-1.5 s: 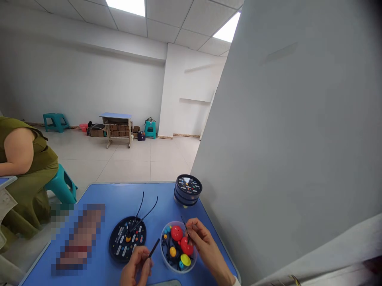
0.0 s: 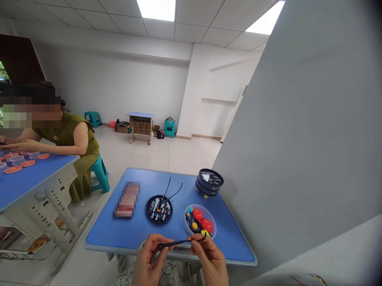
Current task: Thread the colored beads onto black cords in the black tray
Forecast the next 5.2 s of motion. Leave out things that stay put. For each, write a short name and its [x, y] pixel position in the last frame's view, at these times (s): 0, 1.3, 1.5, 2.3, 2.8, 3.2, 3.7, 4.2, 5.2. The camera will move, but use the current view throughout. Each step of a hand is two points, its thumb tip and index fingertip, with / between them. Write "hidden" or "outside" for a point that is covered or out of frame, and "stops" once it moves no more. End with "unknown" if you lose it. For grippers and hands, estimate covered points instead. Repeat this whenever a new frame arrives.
straight black connector arm: [169, 244] [173, 241] [174, 241] [170, 246] [169, 250] [171, 239] [167, 215] [167, 197] [170, 206]
bent black rod: [195, 240] [197, 241] [198, 240] [192, 240] [192, 241] [193, 234] [182, 219] [180, 192] [180, 208]
left hand: [166, 242]/[166, 239] [168, 239]/[169, 239] [170, 240]/[173, 237] [172, 244]/[174, 245] [171, 246]/[174, 248] [171, 241]/[171, 231] [159, 212]/[160, 211] [162, 195]/[163, 195] [160, 201]/[162, 201]
right hand: [192, 237]/[191, 235] [192, 236]/[187, 235] [191, 236]/[186, 238] [186, 239]/[182, 238] [188, 238]/[186, 245] [189, 232]/[185, 238] [184, 220]/[180, 212] [180, 224]/[174, 218] [200, 222]/[193, 218]

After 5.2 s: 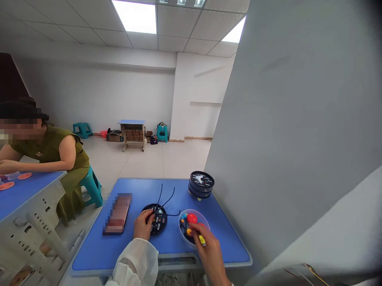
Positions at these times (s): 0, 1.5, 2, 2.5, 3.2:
straight black connector arm: hidden [191, 250] [183, 241] [176, 232] [169, 237]
left hand: [153, 211]/[155, 211] [182, 242]/[186, 246] unknown
right hand: [192, 228]/[186, 224] [204, 238]/[202, 238] [202, 229]/[197, 232] [195, 223]/[195, 227] [190, 225]/[191, 226]

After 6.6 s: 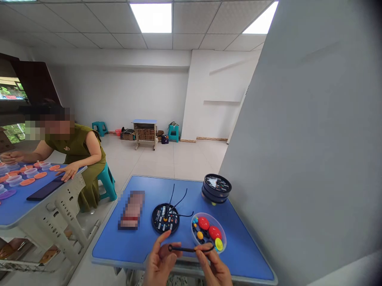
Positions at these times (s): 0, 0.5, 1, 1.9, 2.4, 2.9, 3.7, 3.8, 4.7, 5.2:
straight black connector arm: [181, 249] [180, 242] [164, 202] [166, 202] stops
bent black rod: [205, 249] [200, 240] [168, 185] [166, 186] [165, 186] [166, 192] stops
left hand: [174, 246]/[172, 233] [173, 240]/[172, 237] [165, 205]/[162, 205] [168, 205]/[166, 206] [168, 205]/[166, 206] [167, 208]/[165, 211] [167, 209]/[163, 205] unknown
right hand: [196, 248]/[194, 249] [194, 240]/[190, 231] [191, 238]/[185, 231] [206, 241]/[200, 239] [217, 244]/[210, 238] [218, 245]/[214, 240] [207, 231]/[206, 235] [207, 230]/[206, 235] [211, 239]/[204, 239] [208, 244]/[206, 248]

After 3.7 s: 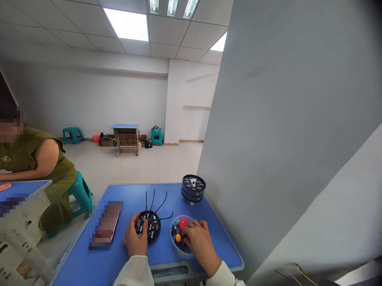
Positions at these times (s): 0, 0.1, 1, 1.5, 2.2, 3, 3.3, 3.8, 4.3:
short bent black rod: hidden hidden hidden hidden hidden [202, 225] [207, 227] [207, 232] [207, 232]
right hand: [185, 231]/[183, 236] [185, 231]/[184, 236] [188, 239]/[182, 241] [185, 245]/[184, 249] [182, 234]/[180, 239] [203, 222]/[201, 226] [208, 227]/[206, 229] [208, 231]/[207, 234] [208, 230]/[205, 232]

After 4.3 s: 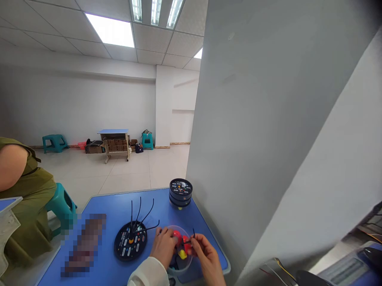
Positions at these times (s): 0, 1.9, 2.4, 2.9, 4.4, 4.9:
short bent black rod: [192, 238] [141, 285] [142, 282] [144, 279] [119, 229] [119, 232]
short black connector arm: hidden outside outside outside [126, 230] [127, 231]
right hand: [192, 236]/[190, 238] [140, 283]/outside unknown

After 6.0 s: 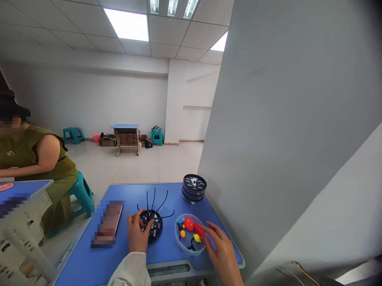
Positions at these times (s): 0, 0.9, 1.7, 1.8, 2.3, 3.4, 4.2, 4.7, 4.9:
short bent black rod: hidden hidden hidden [181, 230] [196, 220] [196, 241] [171, 260] [170, 264] [169, 265]
short black connector arm: hidden hidden hidden hidden hidden [171, 251] [155, 268] [157, 269] [157, 270]
left hand: [150, 215]/[145, 210] [174, 243]/[178, 245] [176, 243]/[178, 243] [176, 244]/[178, 243] [183, 238]/[185, 242] [172, 251]/[173, 245] [155, 266]/[156, 264] [155, 267]/[159, 267] [156, 269]/[161, 268]
right hand: [204, 231]/[199, 226] [183, 229]/[183, 234] [182, 229]/[182, 233] [185, 225]/[182, 228] [195, 221]/[192, 214] [194, 239]/[188, 240] [167, 263]/[165, 257] stops

